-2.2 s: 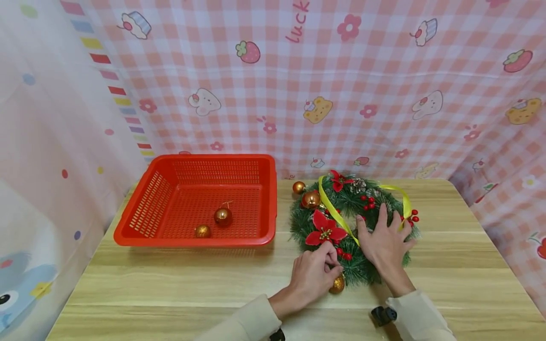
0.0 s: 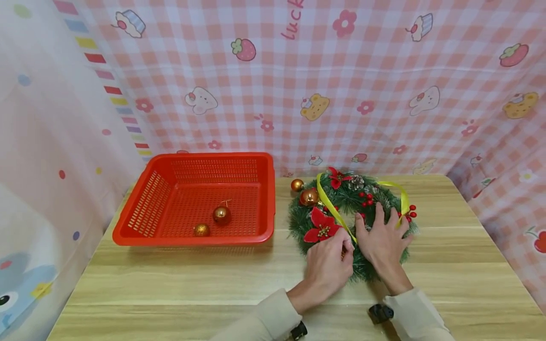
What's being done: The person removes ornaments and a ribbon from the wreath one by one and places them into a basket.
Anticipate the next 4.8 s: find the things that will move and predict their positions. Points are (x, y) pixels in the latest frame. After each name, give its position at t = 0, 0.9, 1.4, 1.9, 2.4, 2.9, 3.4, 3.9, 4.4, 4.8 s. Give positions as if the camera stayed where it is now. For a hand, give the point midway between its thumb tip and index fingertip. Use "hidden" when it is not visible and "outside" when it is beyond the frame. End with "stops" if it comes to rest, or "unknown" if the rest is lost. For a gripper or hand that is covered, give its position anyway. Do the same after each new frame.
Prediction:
small textured gold ball ornament: hidden (328, 257) (313, 247) (285, 233) (260, 225) (242, 221) (234, 218) (234, 212) (234, 207) (234, 207)
left hand: (346, 246) (338, 247) (322, 237) (298, 222) (273, 213) (255, 208) (247, 205) (252, 205) (273, 203) (278, 205)

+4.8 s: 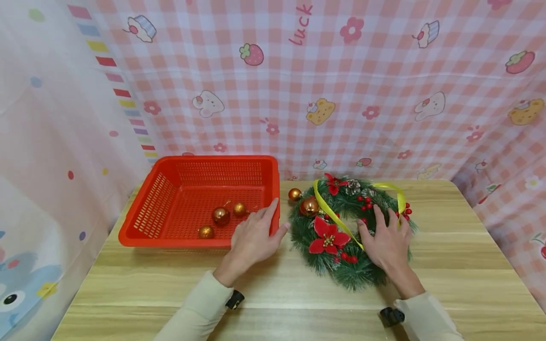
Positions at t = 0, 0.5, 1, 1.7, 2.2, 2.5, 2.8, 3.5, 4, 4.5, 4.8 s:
large shiny copper ball ornament: (310, 207) (305, 220) (305, 222) (305, 222) (305, 222) (305, 222) (310, 222) (319, 216) (322, 214) (320, 224) (319, 225)
small smooth gold ball ornament: (294, 195) (285, 209) stops
left hand: (282, 209) (281, 209) (281, 209) (281, 209) (282, 210) (310, 212) (317, 216) (323, 215) (327, 213) (325, 223) (325, 224)

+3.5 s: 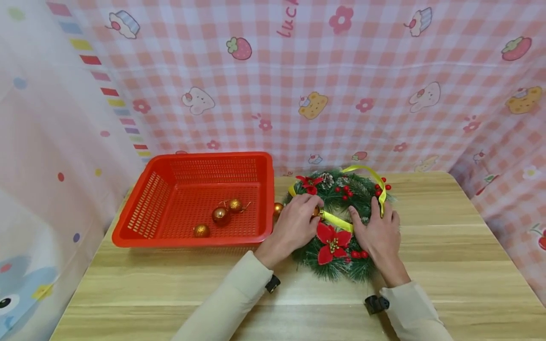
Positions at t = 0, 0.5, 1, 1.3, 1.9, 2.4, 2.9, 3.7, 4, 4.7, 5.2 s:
large shiny copper ball ornament: (314, 211) (317, 210) (315, 219) (314, 221) (316, 218) (316, 217) (320, 211) (325, 204) (323, 201) (305, 200) (281, 200)
yellow satin ribbon: (331, 219) (331, 219) (331, 219) (331, 219) (331, 219) (336, 209) (334, 216) (320, 214) stops
left hand: (318, 210) (322, 209) (320, 218) (320, 219) (323, 215) (325, 205) (325, 207) (335, 203) (332, 200) (317, 197) (296, 195)

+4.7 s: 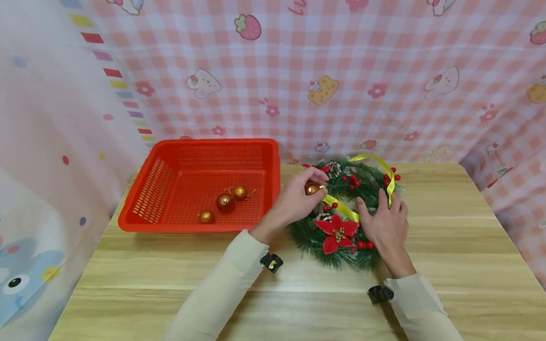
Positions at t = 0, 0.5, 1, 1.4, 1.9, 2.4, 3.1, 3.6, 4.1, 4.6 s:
large shiny copper ball ornament: (312, 189) (287, 188) (263, 190) (249, 189) (236, 190) stops
small smooth gold ball ornament: (284, 197) (284, 197) (284, 197) (284, 197) (284, 197) (284, 197) (284, 197) (285, 214) stops
left hand: (324, 185) (303, 183) (279, 183) (265, 181) (254, 183) (252, 184) (275, 187) (279, 186) stops

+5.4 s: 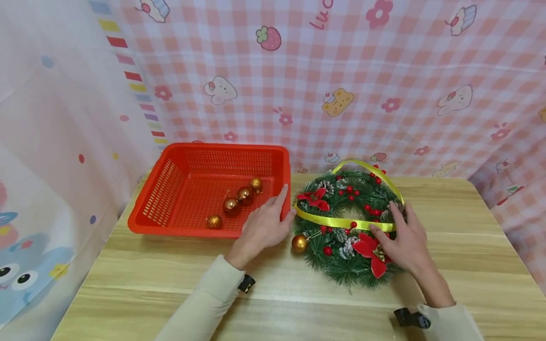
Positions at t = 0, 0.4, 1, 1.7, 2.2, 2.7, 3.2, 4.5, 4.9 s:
small smooth gold ball ornament: (299, 243) (300, 244) (300, 244) (300, 244) (301, 242) (303, 240) (308, 238) (313, 215) (308, 211)
left hand: (289, 195) (288, 195) (290, 196) (318, 236) (305, 230) (306, 230) (311, 233) (317, 210) (314, 206)

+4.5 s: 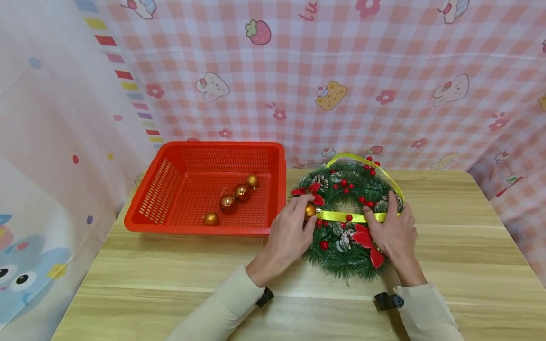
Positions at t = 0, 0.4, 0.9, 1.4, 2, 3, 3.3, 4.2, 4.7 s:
small smooth gold ball ornament: (309, 210) (304, 207) (294, 202) (269, 195) (247, 197) (255, 220) stops
left hand: (312, 206) (309, 201) (299, 197) (274, 189) (252, 191) (257, 191) (279, 189) (290, 196) (290, 196)

